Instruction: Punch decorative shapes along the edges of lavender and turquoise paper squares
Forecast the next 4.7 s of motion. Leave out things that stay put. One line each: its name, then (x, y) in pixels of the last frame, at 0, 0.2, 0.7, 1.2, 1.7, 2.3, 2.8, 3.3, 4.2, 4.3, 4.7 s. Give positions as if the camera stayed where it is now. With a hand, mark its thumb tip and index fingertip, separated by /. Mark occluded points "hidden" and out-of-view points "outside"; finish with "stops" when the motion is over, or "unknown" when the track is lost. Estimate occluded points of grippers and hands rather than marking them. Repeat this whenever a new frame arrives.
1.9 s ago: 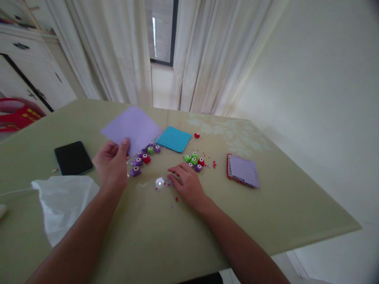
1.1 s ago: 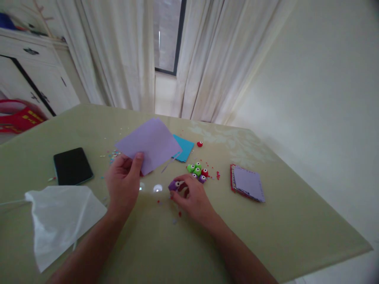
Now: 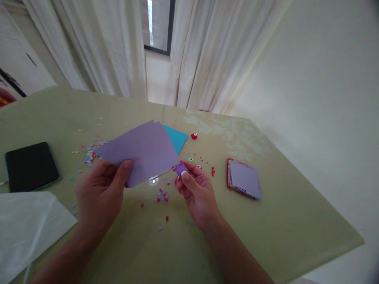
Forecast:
lavender paper square: (141, 152) (141, 153) (146, 157) (150, 159) (152, 159) (151, 160) (149, 156) (147, 155) (152, 158) stops
left hand: (134, 164)/(130, 163) (134, 164)/(130, 164) (137, 168)/(133, 166) (139, 168)/(137, 168) (140, 169)/(138, 169) (141, 168)/(139, 169) (138, 166)/(136, 167) (136, 166)/(135, 166) (139, 168)/(138, 168) stops
right hand: (183, 172)/(180, 163) (185, 170)/(181, 164) (181, 174)/(181, 166) (178, 176)/(181, 169) (179, 175)/(182, 171) (177, 177)/(179, 172) (174, 179)/(178, 170) (174, 180)/(178, 170) (175, 177)/(180, 172) stops

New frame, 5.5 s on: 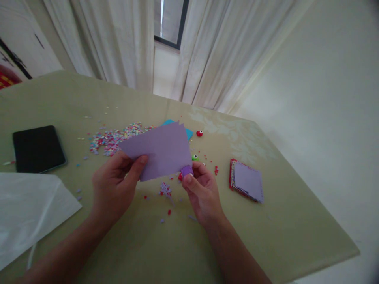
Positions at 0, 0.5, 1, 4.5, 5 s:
lavender paper square: (159, 151) (155, 149) (155, 151) (163, 179) (163, 179)
purple craft punch: (187, 170) (183, 171) (183, 173) (171, 182) (170, 184)
right hand: (184, 174)/(186, 167) (177, 176)/(182, 165) (175, 177)/(181, 170) (162, 175)/(164, 169) (161, 177)/(161, 169)

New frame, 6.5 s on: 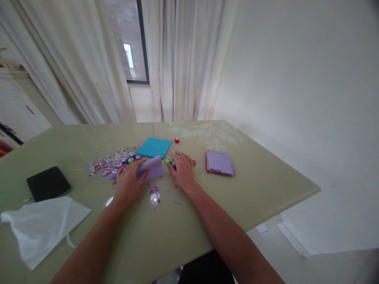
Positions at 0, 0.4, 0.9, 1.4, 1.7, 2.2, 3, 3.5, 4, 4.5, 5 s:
lavender paper square: (150, 168) (135, 158) (149, 155) (155, 155) (153, 162) (149, 164) (184, 142) stops
left hand: (147, 169)/(145, 161) (141, 160)/(136, 162) (141, 160)/(140, 164) (146, 163)/(144, 164) (139, 161)/(143, 162) (144, 161)/(137, 155) (157, 161)/(158, 154) (163, 154)/(159, 158) (162, 160)/(160, 154) (156, 164)/(159, 162) (161, 161)/(159, 157)
right hand: (168, 163)/(169, 155) (151, 169)/(154, 163) (162, 161)/(163, 165) (168, 157)/(169, 157) (171, 154)/(168, 157) (162, 162)/(166, 159) (191, 148)/(193, 149) stops

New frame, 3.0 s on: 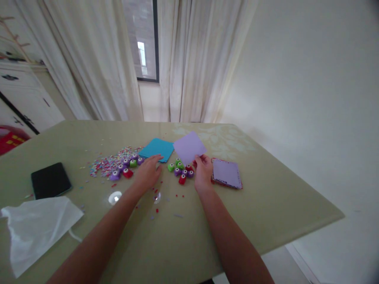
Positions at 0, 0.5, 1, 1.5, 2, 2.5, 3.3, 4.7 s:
lavender paper square: (189, 148) (190, 147) (189, 147) (189, 148) (188, 148) (187, 148) (178, 142) (163, 155)
turquoise paper square: (157, 150) (161, 150) (161, 152) (160, 154) (160, 153) (157, 150) (149, 152) (155, 139)
left hand: (159, 165)/(161, 158) (166, 158)/(162, 161) (165, 164)/(164, 158) (159, 168)/(162, 165) (163, 165)/(162, 161) (162, 163)/(160, 165) (159, 161)/(157, 167) (148, 149)/(153, 146)
right hand: (196, 155)/(198, 156) (197, 154)/(198, 156) (197, 154)/(198, 156) (196, 155)/(197, 157) (196, 155)/(197, 157) (195, 155)/(197, 157) (187, 147)/(191, 147) (173, 152)/(175, 146)

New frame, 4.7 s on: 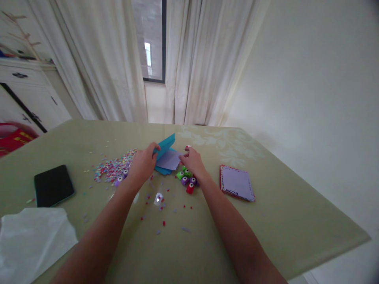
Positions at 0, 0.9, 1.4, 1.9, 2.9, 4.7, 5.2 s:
lavender paper square: (169, 160) (175, 166) stops
turquoise paper square: (165, 146) (173, 147) (172, 136) (162, 157) (120, 154) (145, 160) (146, 161)
red craft punch: (133, 179) (133, 179) (133, 179) (142, 183) (141, 185) (167, 183) (166, 186)
left hand: (155, 153)/(159, 150) (177, 152)/(175, 144) (130, 161)/(129, 159) (145, 184)/(149, 180) (117, 162)/(112, 164) (154, 177)/(147, 179) (154, 177)/(149, 177)
right hand: (180, 157)/(182, 150) (181, 148)/(180, 152) (183, 138)/(184, 144) (171, 153)/(171, 152) (139, 198)/(140, 182) (160, 191)/(166, 177) (160, 192)/(166, 178)

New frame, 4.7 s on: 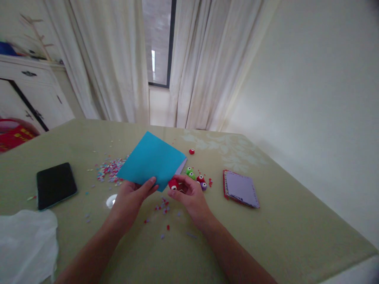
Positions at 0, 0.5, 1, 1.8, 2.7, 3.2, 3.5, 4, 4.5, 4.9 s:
red craft punch: (174, 185) (173, 188) (175, 186) (176, 183) (178, 182) (175, 188) (176, 185) (172, 190) (171, 193) (171, 194)
left hand: (161, 178)/(153, 180) (161, 178)/(155, 179) (163, 180)/(157, 177) (164, 182)/(158, 183) (165, 182)/(160, 183) (166, 185)/(161, 188) (165, 184)/(155, 197) (166, 184)/(160, 195) stops
right hand: (167, 192)/(172, 179) (166, 194)/(171, 180) (167, 193)/(172, 180) (170, 189)/(174, 177) (173, 185)/(175, 178) (166, 191)/(174, 191) (170, 187)/(174, 187) (171, 184)/(173, 195) (164, 194)/(164, 197) (166, 190)/(169, 197)

